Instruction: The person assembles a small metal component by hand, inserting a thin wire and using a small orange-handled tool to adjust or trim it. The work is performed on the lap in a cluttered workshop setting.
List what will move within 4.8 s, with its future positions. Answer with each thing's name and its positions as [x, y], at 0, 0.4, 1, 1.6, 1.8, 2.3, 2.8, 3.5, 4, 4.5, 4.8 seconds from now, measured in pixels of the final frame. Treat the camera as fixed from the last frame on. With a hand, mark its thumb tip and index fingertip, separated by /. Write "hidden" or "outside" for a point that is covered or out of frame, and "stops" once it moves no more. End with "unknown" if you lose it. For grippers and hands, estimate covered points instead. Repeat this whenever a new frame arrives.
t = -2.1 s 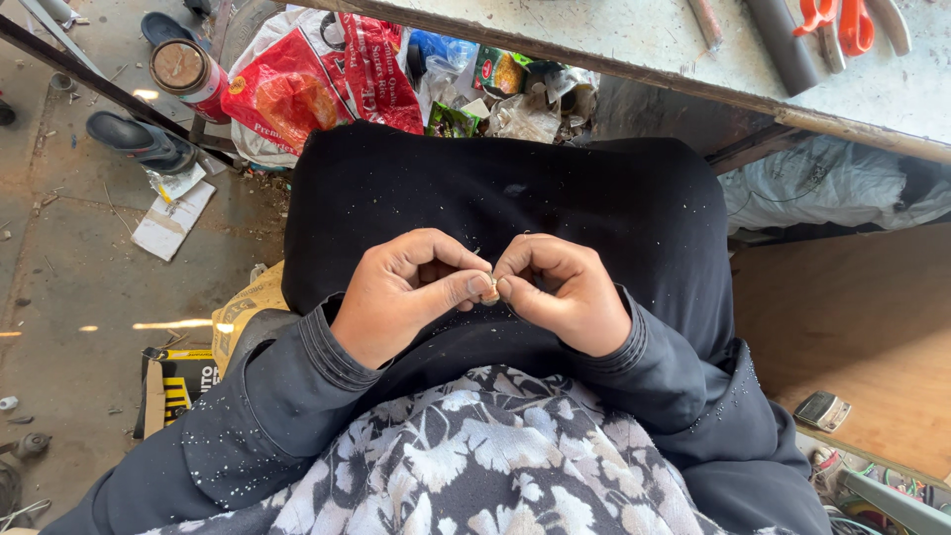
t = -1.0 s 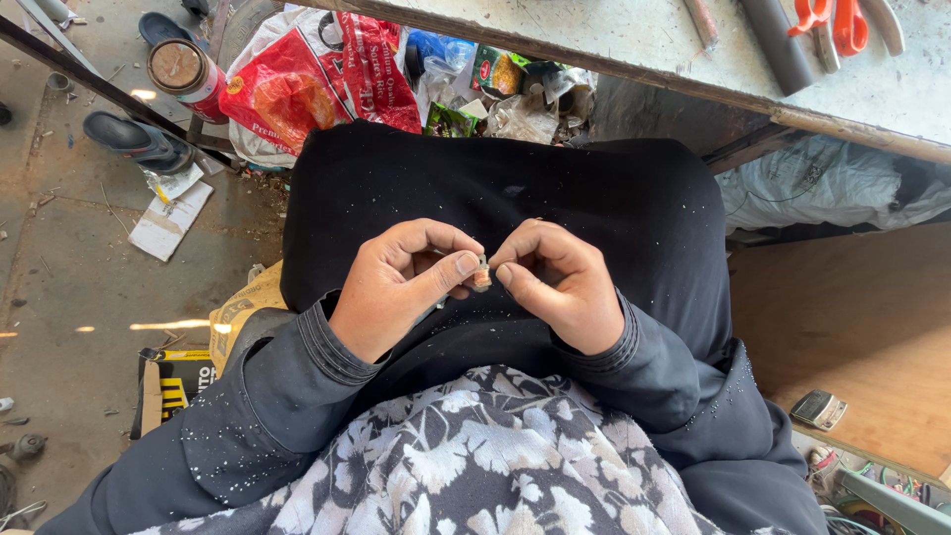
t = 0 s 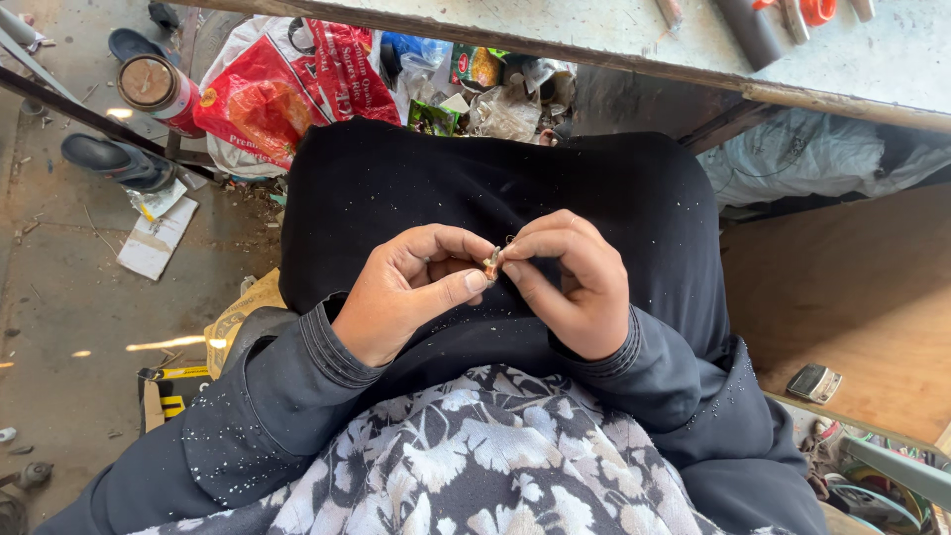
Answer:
small copper-wound coil bobbin: [492, 266] [495, 264] [498, 279] [478, 257] [486, 260] [495, 261] [486, 259] [488, 258] [498, 271] [493, 271] [473, 250]
thin copper wire strand: [508, 241] [511, 243] [512, 246] [513, 248] [512, 249] [511, 251] [536, 235] [514, 227] [516, 228] [512, 234] [512, 226]
left hand: [474, 277]/[487, 253] [478, 277]/[492, 253] [493, 301]/[504, 253] [472, 275]/[486, 239] [478, 279]/[492, 238] [483, 276]/[490, 242] [478, 275]/[489, 238] [476, 265]/[493, 238] [490, 294]/[503, 242] [490, 283]/[488, 246] [474, 271]/[479, 231]
right hand: [509, 264]/[512, 251] [508, 265]/[510, 254] [504, 270]/[513, 262] [518, 263]/[522, 249] [508, 265]/[507, 242] [507, 277]/[511, 264] [552, 242]/[557, 237] [515, 264]/[503, 250] [508, 265]/[512, 256] [517, 272]/[518, 260] [516, 266]/[511, 250]

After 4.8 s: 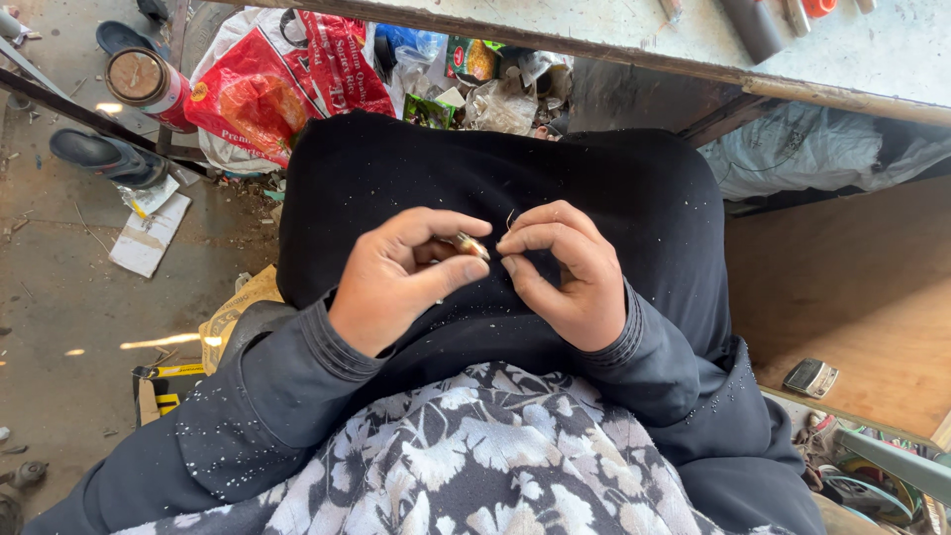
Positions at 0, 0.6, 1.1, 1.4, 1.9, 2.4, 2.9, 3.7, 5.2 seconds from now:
small copper-wound coil bobbin: [471, 247] [481, 257] [488, 264] [489, 263] [483, 258] [478, 257] [476, 252] [487, 267] [465, 241]
thin copper wire strand: [510, 221] hidden hidden hidden hidden hidden [500, 223] [496, 251] hidden
left hand: [472, 267]/[477, 228] [480, 279]/[498, 226] [482, 282]/[503, 230] [485, 282]/[502, 232] [486, 279]/[497, 244] [474, 270]/[486, 241] [476, 269]/[486, 239] [475, 275]/[483, 259] [458, 249]/[459, 226]
right hand: [514, 262]/[509, 246] [506, 267]/[498, 254] [506, 273]/[507, 260] [509, 272]/[506, 265] [499, 264]/[496, 256] [502, 260]/[494, 254] [495, 257]/[493, 242] [507, 255]/[502, 245] [487, 261]/[486, 237]

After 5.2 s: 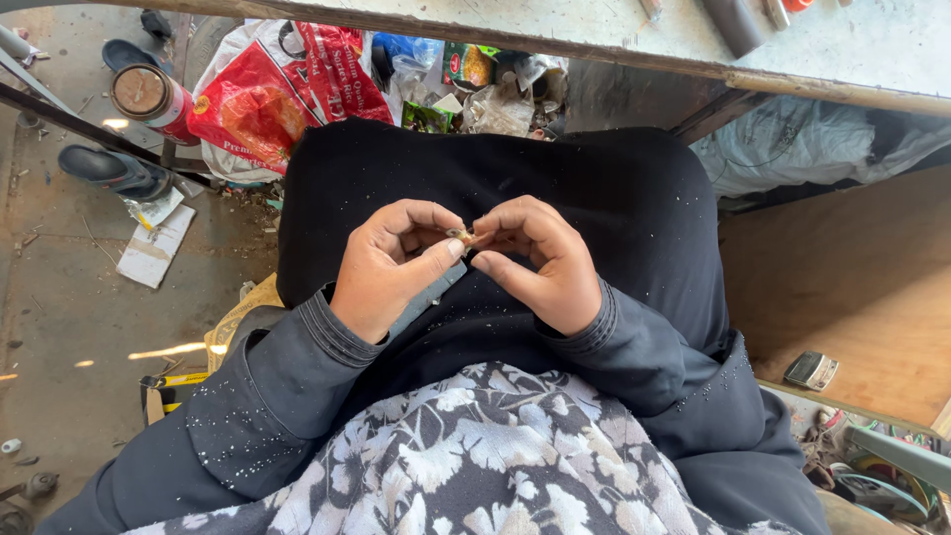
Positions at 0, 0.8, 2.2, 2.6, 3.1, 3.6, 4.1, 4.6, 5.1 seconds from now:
small copper-wound coil bobbin: [462, 239] [484, 257] [487, 266] [464, 224] [474, 248] [470, 242] [468, 231] [460, 229] [477, 243]
thin copper wire strand: hidden hidden [494, 239] [476, 246] [504, 189] [486, 211] [487, 210] [514, 186] [520, 229]
left hand: [455, 248]/[456, 225] [469, 266]/[473, 249] [475, 276]/[474, 262] [450, 230]/[450, 223] [463, 258]/[464, 247] [458, 249]/[458, 246] [445, 230]/[456, 231] [438, 230]/[457, 228] [457, 245]/[474, 242]
right hand: [484, 259]/[482, 235] [508, 238]/[506, 237] [515, 234]/[492, 219] [497, 268]/[477, 263] [515, 227]/[496, 224] [479, 252]/[477, 237] [482, 254]/[479, 242] [496, 234]/[488, 220] [499, 242]/[499, 238]

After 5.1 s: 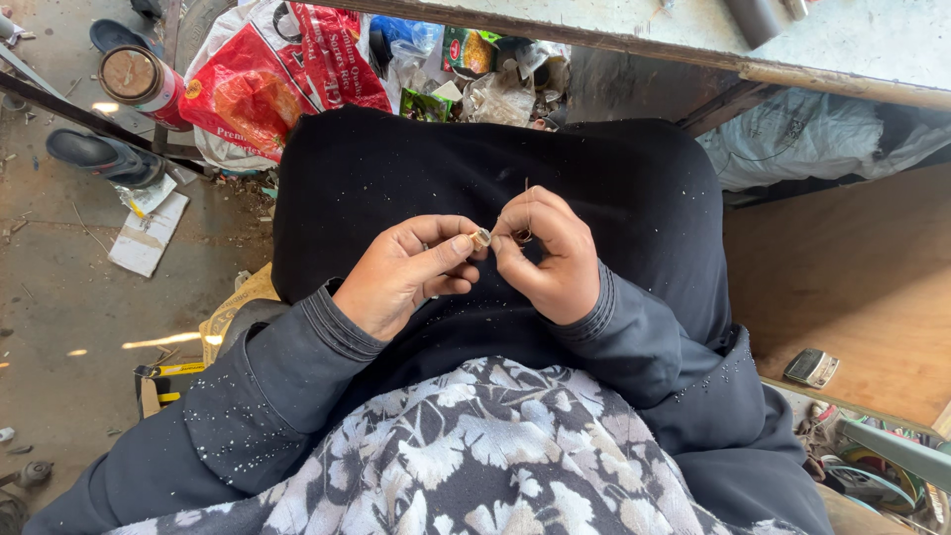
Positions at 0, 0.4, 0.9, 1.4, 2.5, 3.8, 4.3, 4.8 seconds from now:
small copper-wound coil bobbin: [480, 238] [451, 205] [461, 236] hidden hidden hidden hidden [444, 250]
gray rectangular sharpening stone: [419, 296] [419, 296] [419, 296] [408, 306] [334, 203] [392, 268] [408, 269] [409, 242]
thin copper wire strand: [525, 224] [508, 183] [507, 183] hidden hidden hidden hidden [508, 255]
left hand: [460, 240]/[478, 237] [436, 211]/[449, 209] [446, 232]/[446, 226] [435, 254]/[418, 239] [322, 146]/[305, 134] [408, 246]/[357, 225] [414, 241]/[379, 208] [430, 244]/[441, 234]
right hand: [503, 237]/[503, 233] [506, 217]/[488, 212] [530, 200]/[519, 195] [491, 278]/[505, 234] [487, 222]/[496, 217] [509, 229]/[501, 224] [525, 262]/[496, 238] [524, 247]/[510, 235]

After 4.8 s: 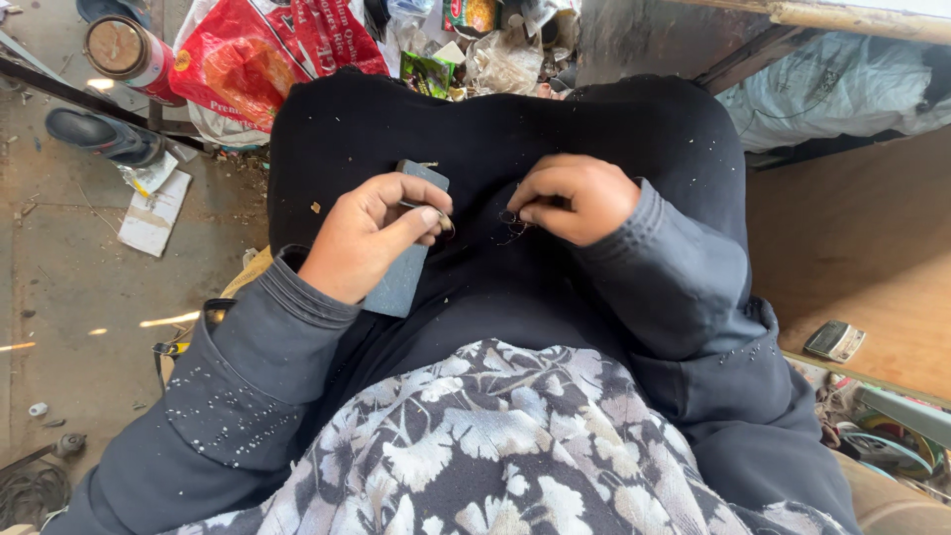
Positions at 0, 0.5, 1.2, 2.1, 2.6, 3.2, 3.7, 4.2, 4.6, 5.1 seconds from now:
small copper-wound coil bobbin: [443, 223] [456, 232] [476, 245] [458, 226] [446, 213] [467, 236] [486, 263] [455, 214] [460, 220] [462, 224]
thin copper wire strand: [510, 227] hidden hidden hidden [482, 213] [473, 218] [484, 214] [489, 227] [476, 237] [477, 224]
left hand: [429, 217]/[439, 207] [452, 238]/[461, 222] [467, 263]/[468, 226] [444, 237]/[442, 226] [431, 220]/[433, 214] [466, 252]/[454, 240] [463, 264]/[467, 258] [438, 224]/[442, 214] [440, 227]/[453, 212] [452, 237]/[465, 227]
right hand: [526, 219]/[511, 206] [496, 237]/[486, 221] [495, 255]/[484, 234] [485, 240]/[477, 234] [485, 230]/[467, 205] [486, 232]/[485, 221] [497, 218]/[499, 214] [500, 235]/[499, 224] [484, 231]/[466, 214] [479, 232]/[482, 229]

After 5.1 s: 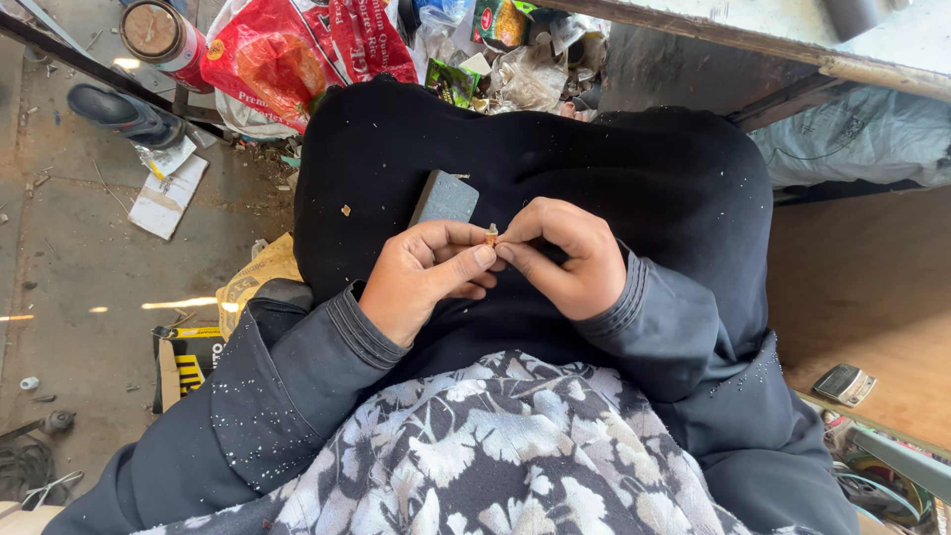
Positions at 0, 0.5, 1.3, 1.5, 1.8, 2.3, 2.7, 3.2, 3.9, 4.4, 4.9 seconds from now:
small copper-wound coil bobbin: [492, 239] [480, 233] [493, 241] [496, 245] [502, 256] [491, 242] [493, 249] [492, 246] [505, 255] [501, 247] [496, 245]
thin copper wire strand: [509, 241] [514, 227] [513, 238] [513, 240] [513, 244] [511, 230] [516, 238] [517, 222] [524, 234] hidden hidden
left hand: [481, 252]/[493, 242] [475, 247]/[468, 237] [485, 255]/[489, 243] [484, 254]/[493, 248] [483, 254]/[507, 259] [478, 245]/[493, 227] [474, 248]/[500, 233] [479, 253]/[489, 228] [492, 270]/[502, 249] [487, 262]/[491, 239] [480, 249]/[484, 236]
right hand: [509, 249]/[513, 247] [532, 232]/[537, 227] [512, 245]/[513, 241] [517, 251]/[517, 244] [519, 255]/[518, 249] [523, 250]/[520, 239] [532, 250]/[527, 242] [527, 255]/[530, 233] [535, 257]/[536, 248] [536, 252]/[525, 233] [510, 253]/[504, 229]

